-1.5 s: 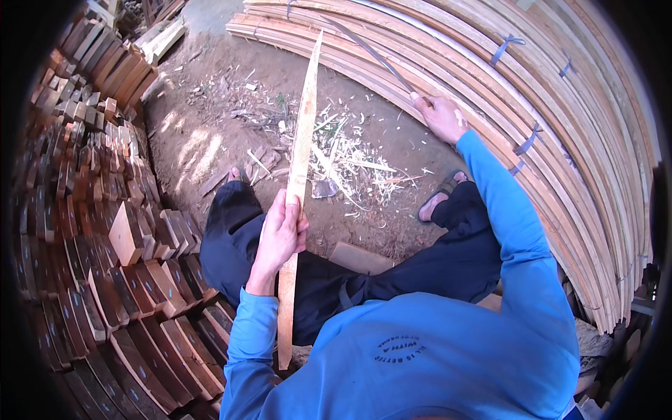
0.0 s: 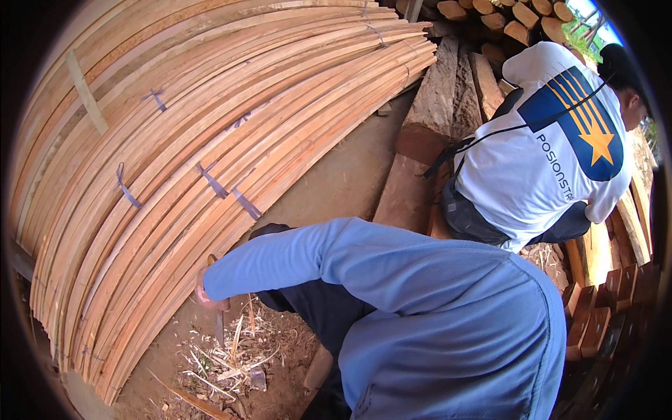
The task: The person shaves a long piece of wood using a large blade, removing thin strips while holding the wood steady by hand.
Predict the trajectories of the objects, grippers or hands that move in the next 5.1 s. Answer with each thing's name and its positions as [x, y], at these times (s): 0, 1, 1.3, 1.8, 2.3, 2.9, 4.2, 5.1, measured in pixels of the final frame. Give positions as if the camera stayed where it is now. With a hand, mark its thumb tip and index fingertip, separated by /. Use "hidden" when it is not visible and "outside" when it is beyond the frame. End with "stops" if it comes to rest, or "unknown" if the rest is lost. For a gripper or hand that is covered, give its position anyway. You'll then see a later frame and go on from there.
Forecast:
long pointed wooden stick: [208, 407] [220, 414] [224, 417] outside outside [244, 417] stops
machete with wooden handle: [219, 320] [224, 322] [224, 324] [221, 326] [192, 355] [172, 359] [176, 365] [168, 353]
left hand: outside [248, 419]/outside outside outside/[253, 419] [254, 418]/[254, 413] [248, 417]/[261, 417] [252, 417]/[261, 418] outside
right hand: [227, 309]/[219, 296] [229, 309]/[222, 295] [229, 312]/[220, 296] [230, 307]/[225, 288] [215, 344]/[226, 324] [192, 337]/[201, 312] [191, 337]/[199, 312] [179, 333]/[188, 312]

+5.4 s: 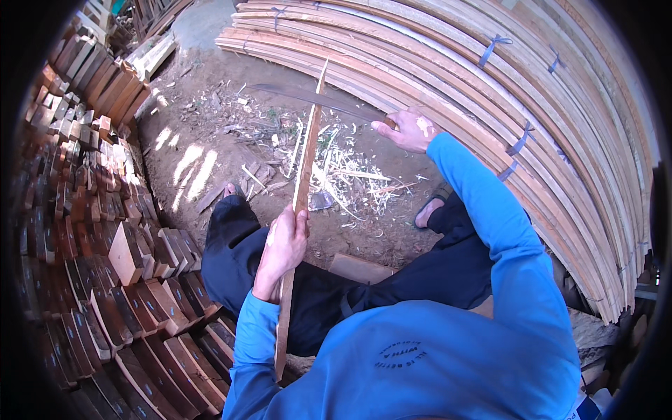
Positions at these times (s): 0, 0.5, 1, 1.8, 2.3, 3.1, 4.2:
long pointed wooden stick: [300, 202] [299, 200] [307, 205] [299, 199] [294, 200] [301, 205] [311, 217]
machete with wooden handle: [334, 104] [313, 134] [337, 98] [319, 109] [350, 132] [350, 127] [352, 107]
left hand: [302, 213]/[302, 220] [301, 209]/[304, 215] [310, 214]/[312, 222] [304, 212]/[307, 219] [300, 208]/[305, 217] [303, 212]/[306, 225] [315, 224]/[314, 233]
right hand: [372, 128]/[393, 131] [365, 147]/[386, 137] [377, 117]/[402, 125] [366, 130]/[390, 132] [396, 147]/[417, 143] [400, 147]/[420, 146] [384, 126]/[405, 132]

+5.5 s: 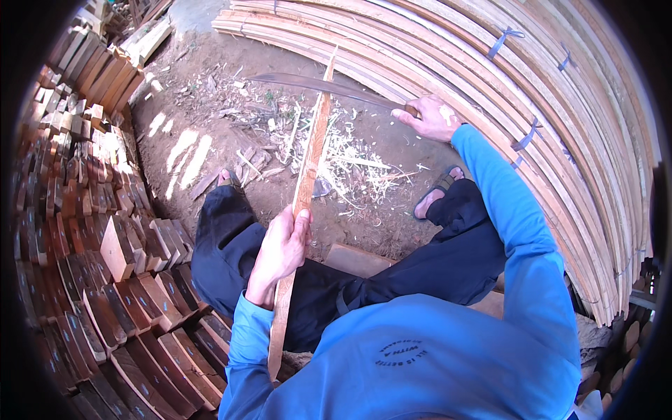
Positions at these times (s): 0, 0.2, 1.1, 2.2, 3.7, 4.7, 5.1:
machete with wooden handle: [341, 90] [329, 99] [306, 138] [326, 99] [333, 91] [355, 69] [334, 88]
right hand: [392, 117]/[411, 120] [382, 126]/[403, 126] [372, 147]/[395, 143] [382, 115]/[405, 119] [387, 110]/[403, 115] [391, 98]/[408, 105] [379, 109]/[402, 117]

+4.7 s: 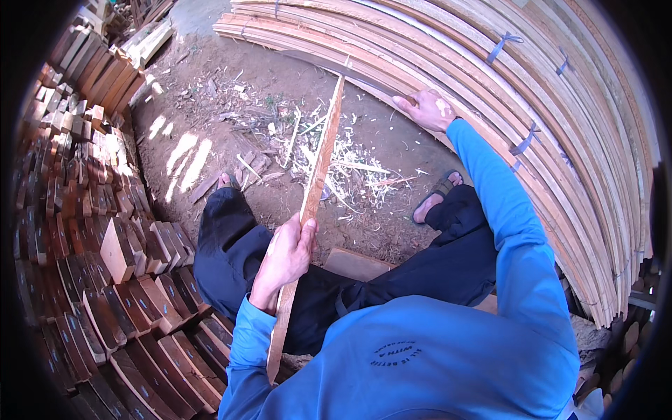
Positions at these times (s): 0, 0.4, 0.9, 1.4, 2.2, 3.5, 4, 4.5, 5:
long pointed wooden stick: [309, 210] [301, 203] [295, 202] [303, 203] [296, 211] [229, 147] [226, 157] [236, 191] [227, 184]
machete with wooden handle: [355, 75] [334, 93] [352, 71] [337, 85] [350, 82] [413, 62] [346, 120] [332, 180] [334, 179]
left hand: [309, 220]/[310, 234] [304, 214]/[306, 228] [301, 216]/[304, 231] [308, 213]/[310, 228] [306, 219]/[306, 233] [249, 146]/[232, 141] [270, 152]/[266, 151] [264, 183]/[264, 178] [193, 186]/[193, 165]
right hand: [391, 104]/[407, 110] [379, 115]/[401, 122] [400, 102]/[417, 112] [392, 110]/[407, 115] [396, 111]/[411, 114] [430, 89]/[441, 99] [373, 149]/[389, 152] [347, 208]/[360, 217] [349, 204]/[363, 214]

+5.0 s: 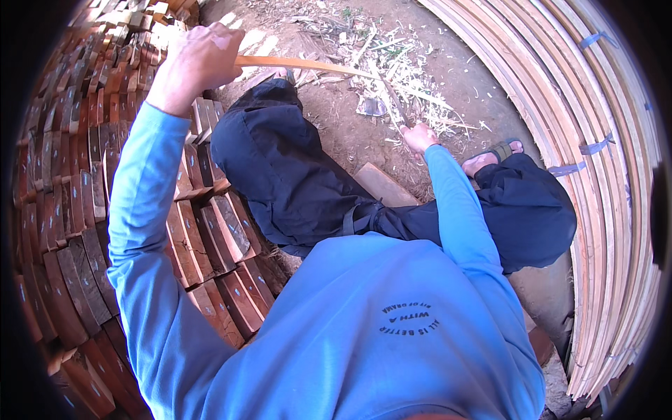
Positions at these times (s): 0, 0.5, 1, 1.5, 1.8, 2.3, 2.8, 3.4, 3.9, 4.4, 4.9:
long pointed wooden stick: [268, 61] [298, 54] [317, 23] [278, 20] [283, 18] [284, 17] [293, 22] [306, 20] [288, 19] [292, 18] [296, 19]
machete with wooden handle: [392, 97] [399, 100] [409, 103] [416, 96] [407, 98] [402, 89] [381, 71] [392, 73] [376, 76] [380, 92] [381, 96]
left hand: [231, 57]/[237, 39] [272, 12]/[267, 40] outside outside/[220, 3] outside/[237, 5] outside/[239, 0] outside/[263, 2] outside outside/[249, 7] stops
right hand: [400, 126]/[411, 142] [407, 130]/[412, 140] [407, 117]/[413, 135] [413, 117]/[421, 132] [408, 121]/[418, 139] [408, 109]/[412, 127] [393, 102]/[400, 112] [403, 105]/[402, 128] [392, 105]/[397, 129] [381, 112]/[388, 135] [382, 115]/[389, 136]

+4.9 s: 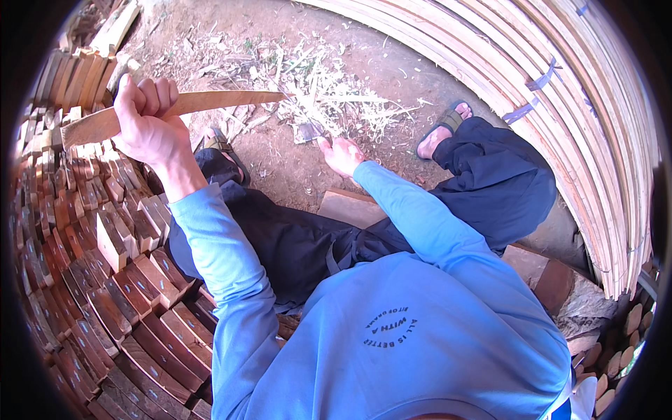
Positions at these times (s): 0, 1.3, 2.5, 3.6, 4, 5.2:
long pointed wooden stick: [189, 102] [184, 83] [175, 99] [177, 103] [187, 94] [196, 99]
machete with wooden handle: [312, 121] [301, 102] [298, 105] [299, 82] [306, 81] [297, 105]
left hand: [127, 77]/[136, 117] [131, 47]/[137, 72] [125, 67]/[135, 91] [120, 72]/[128, 89] [120, 67]/[128, 84] [132, 74]/[142, 87]
right hand: [320, 140]/[335, 156] [320, 120]/[329, 143] [320, 122]/[329, 142] [325, 107]/[334, 129] [336, 106]/[342, 129] [319, 128]/[327, 144]

